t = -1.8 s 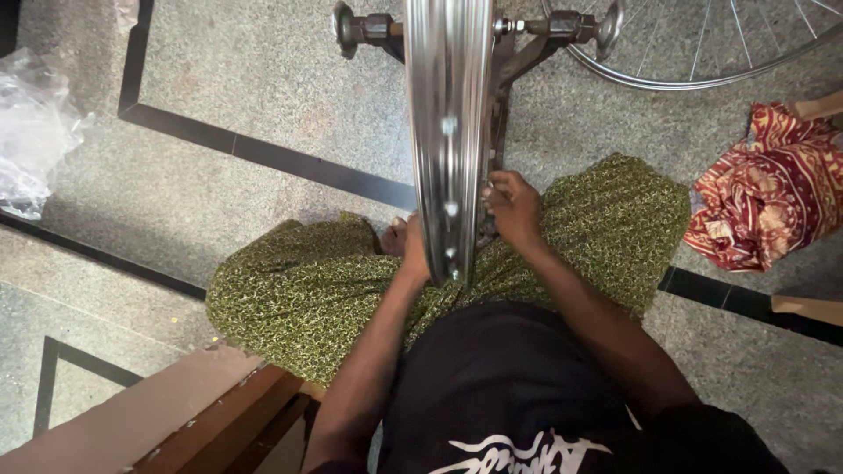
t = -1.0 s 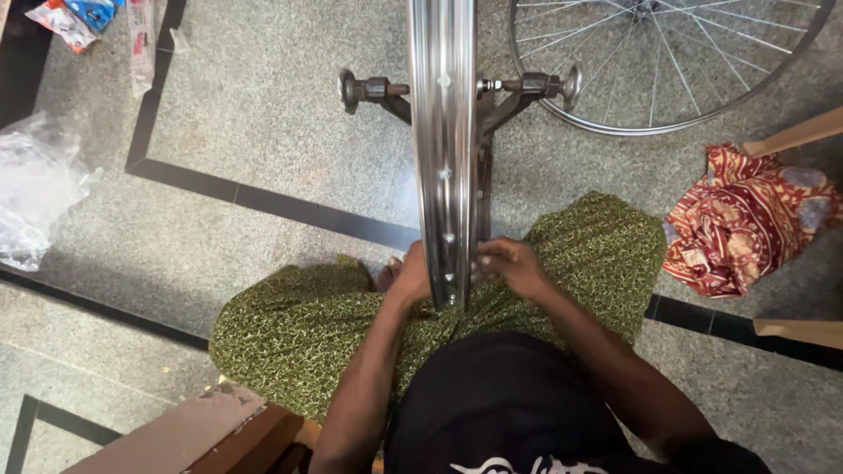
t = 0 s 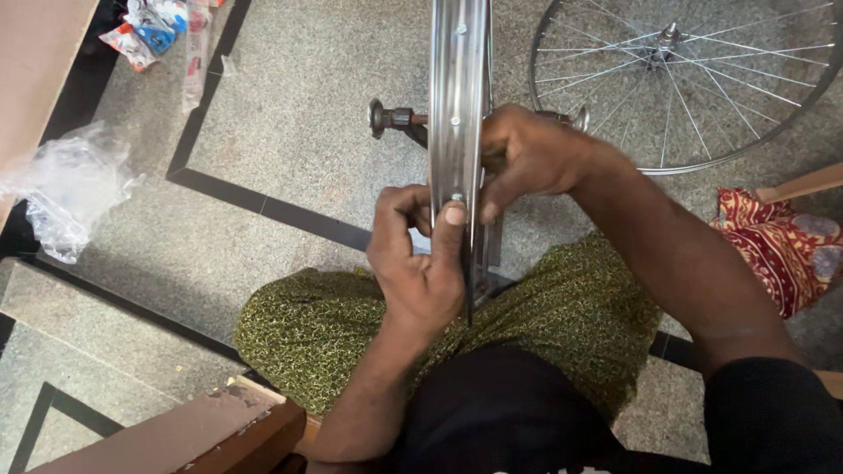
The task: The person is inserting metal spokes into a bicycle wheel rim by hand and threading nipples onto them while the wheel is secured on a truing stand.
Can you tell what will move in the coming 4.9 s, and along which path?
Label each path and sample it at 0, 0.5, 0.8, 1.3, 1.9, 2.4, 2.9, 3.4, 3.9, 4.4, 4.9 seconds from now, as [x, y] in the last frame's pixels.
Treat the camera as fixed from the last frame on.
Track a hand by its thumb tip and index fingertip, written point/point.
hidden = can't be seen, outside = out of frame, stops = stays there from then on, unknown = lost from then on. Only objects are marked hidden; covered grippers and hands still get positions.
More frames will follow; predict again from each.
chrome spoked bicycle wheel: [458, 151] [458, 142] [459, 132] [458, 130] [457, 126] [457, 119] [462, 112] [455, 134] [465, 135] [462, 146] [457, 158]
small ring-shaped metal spoke wrench: [484, 202] [486, 123] [489, 205] hidden hidden [491, 155] [504, 146] [515, 136] [526, 128] [523, 256] [493, 253]
left hand: [454, 205]/[438, 195] [451, 232]/[447, 198] [444, 221]/[446, 198] [450, 167]/[446, 129] [450, 173]/[440, 123] [442, 181]/[440, 135] [444, 192]/[435, 144] [452, 115]/[439, 60] outside [426, 284]/[439, 278] [428, 292]/[429, 297]
right hand: [476, 211]/[456, 189] [462, 123]/[487, 125] [480, 183]/[490, 177] [475, 165]/[454, 153] [446, 177]/[473, 188] [478, 201]/[461, 157] [439, 201]/[440, 163] [448, 164]/[439, 160] [535, 148]/[535, 142] [530, 251]/[528, 247] [489, 252]/[494, 249]

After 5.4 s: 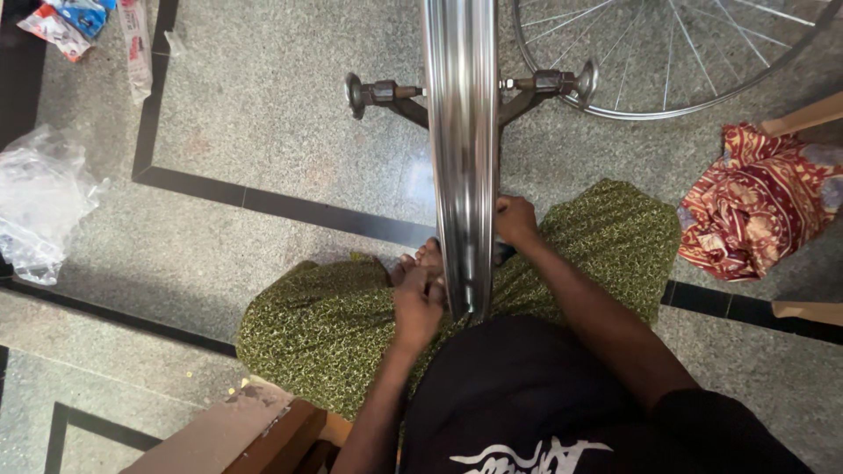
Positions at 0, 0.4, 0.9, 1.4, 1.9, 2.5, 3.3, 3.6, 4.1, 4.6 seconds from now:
left hand: [437, 283]/[440, 275] [442, 294]/[446, 275] [442, 295]/[447, 275] [441, 293]/[443, 275] [446, 298]/[456, 277] [441, 291]/[446, 272] [458, 304]/[459, 284] [457, 306]/[457, 280] [458, 303]/[457, 287] [457, 301]/[457, 287]
right hand: [492, 214]/[492, 212] [496, 208]/[497, 208] [604, 86]/[601, 80] [597, 124]/[589, 124] [539, 223]/[534, 218] [497, 214]/[495, 212] [489, 216]/[486, 211] stops

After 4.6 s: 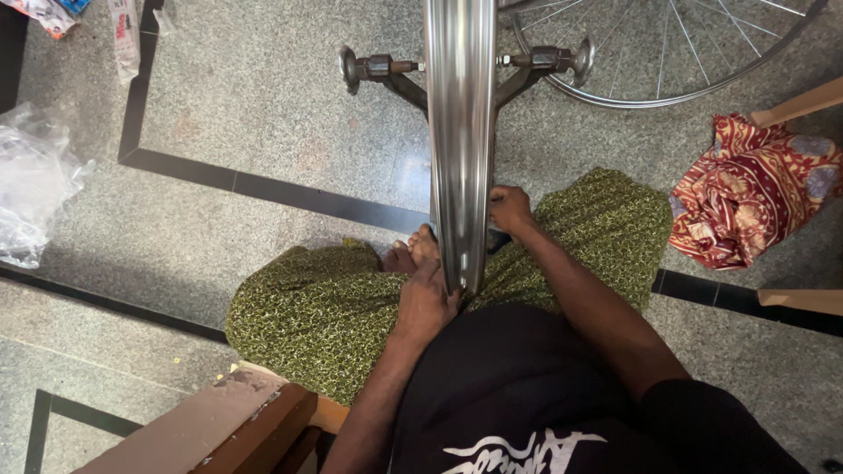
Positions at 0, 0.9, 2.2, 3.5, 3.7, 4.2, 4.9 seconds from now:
chrome spoked bicycle wheel: [461, 136] [461, 136] [461, 136] [461, 136] [453, 139] [441, 138] [434, 145]
left hand: [453, 285]/[454, 271] [454, 286]/[452, 261] [455, 287]/[454, 264] [449, 283]/[438, 260] [472, 274]/[459, 257] [467, 288]/[458, 284] [441, 234]/[449, 230]

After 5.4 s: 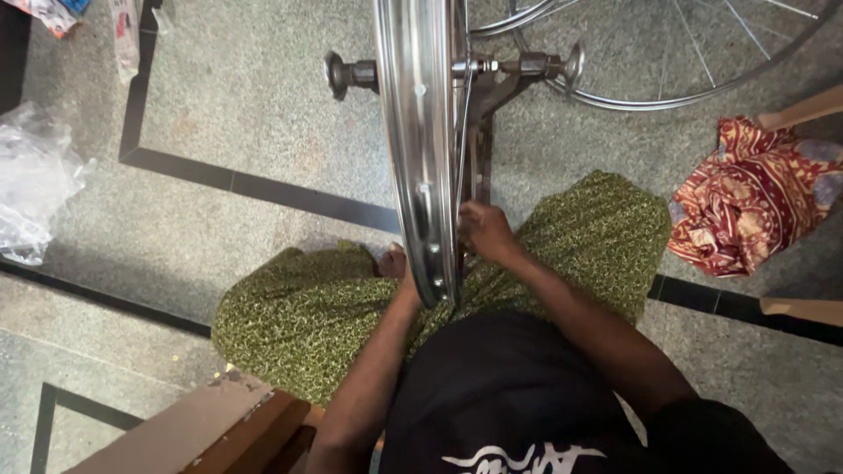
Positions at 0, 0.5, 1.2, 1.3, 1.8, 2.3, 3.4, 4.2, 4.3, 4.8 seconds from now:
chrome spoked bicycle wheel: [423, 142] [438, 129] [446, 145] [452, 151] [423, 164] [434, 161] [439, 153] [423, 154] [423, 157] [433, 158]
small ring-shaped metal spoke wrench: [464, 226] [478, 239] [472, 240] [472, 241] [468, 241] hidden hidden [470, 243] stops
left hand: [434, 229]/[451, 228] [435, 236]/[449, 235] [453, 246]/[453, 239] [454, 246]/[453, 235] [429, 239]/[447, 235] [443, 247]/[454, 238] [442, 229]/[440, 233] [434, 234]/[456, 228] [416, 234]/[456, 233] [433, 236]/[458, 234]
right hand: [459, 218]/[456, 216] [462, 248]/[450, 238] [466, 232]/[457, 217] [471, 243]/[457, 230] [461, 237]/[455, 229] [461, 242]/[451, 244] [462, 239]/[460, 223] [472, 236]/[466, 227] [465, 238]/[460, 235] [452, 245]/[447, 229]

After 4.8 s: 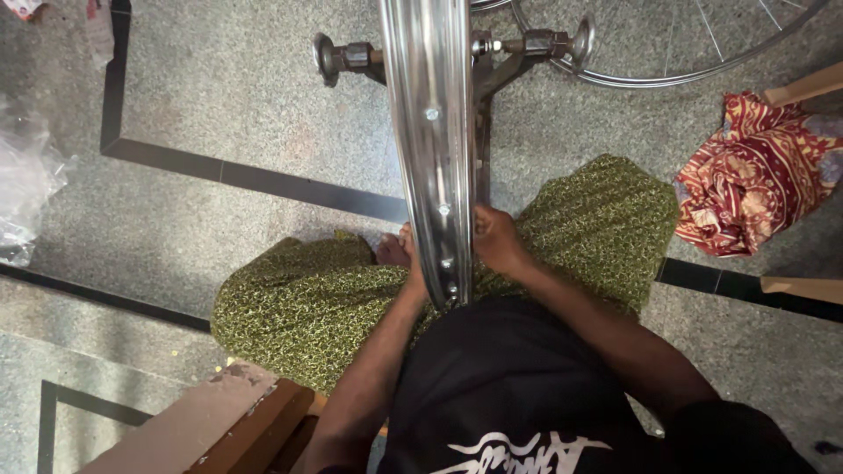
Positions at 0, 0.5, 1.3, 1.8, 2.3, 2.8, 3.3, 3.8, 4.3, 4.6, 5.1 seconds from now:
chrome spoked bicycle wheel: [432, 142] [433, 132] [403, 137] [402, 140] [440, 139] [465, 133] [462, 126] [453, 128] [450, 116] [453, 119] [473, 88]
small ring-shaped metal spoke wrench: [474, 231] [477, 228] [466, 226] [483, 197] hidden hidden hidden hidden [516, 190] [518, 206] [595, 106]
left hand: [436, 225]/[461, 222] [478, 233]/[479, 230] [456, 229]/[463, 217] [459, 202]/[458, 195] [434, 221]/[439, 218] [461, 235]/[458, 230] [456, 260]/[468, 245] [438, 162]/[429, 147] outside [405, 215]/[429, 228] [443, 301]/[415, 210]
right hand: [455, 233]/[450, 217] [476, 215]/[470, 213] [464, 241]/[453, 224] [488, 198]/[486, 181] [467, 228]/[460, 208] [475, 205]/[472, 208] [466, 233]/[467, 229] [459, 216]/[461, 209] [519, 188]/[509, 176] [525, 203]/[517, 194] [598, 106]/[598, 86]

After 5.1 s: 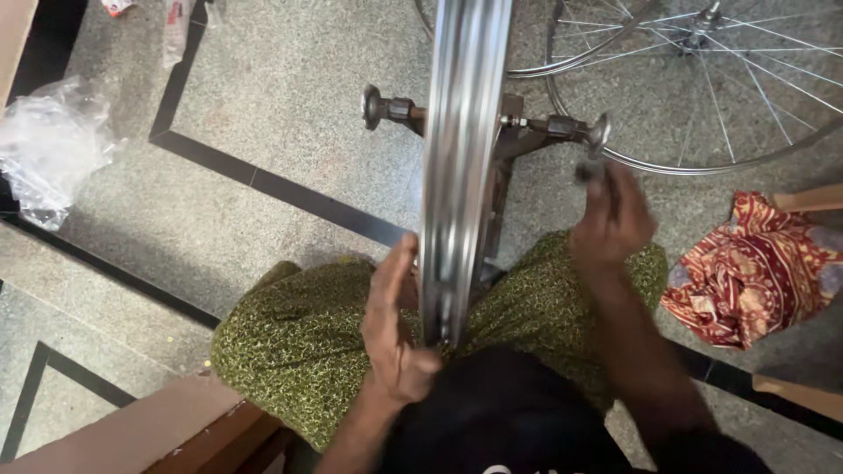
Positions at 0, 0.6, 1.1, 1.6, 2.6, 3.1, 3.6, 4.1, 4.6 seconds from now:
chrome spoked bicycle wheel: [461, 161] [472, 231] stops
left hand: [415, 347]/[400, 257] [445, 84]/[421, 92] [429, 61]/[422, 66] [427, 53]/[421, 57] [449, 78]/[445, 79] [434, 123]/[437, 120] [424, 129]/[429, 117] [433, 154]/[432, 127] [449, 298]/[454, 290]
right hand: [591, 173]/[592, 156] [547, 48]/[547, 36] [538, 36]/[539, 26] [527, 23]/[532, 13] [553, 57]/[552, 51] [540, 210]/[533, 199] [493, 248]/[497, 241] stops

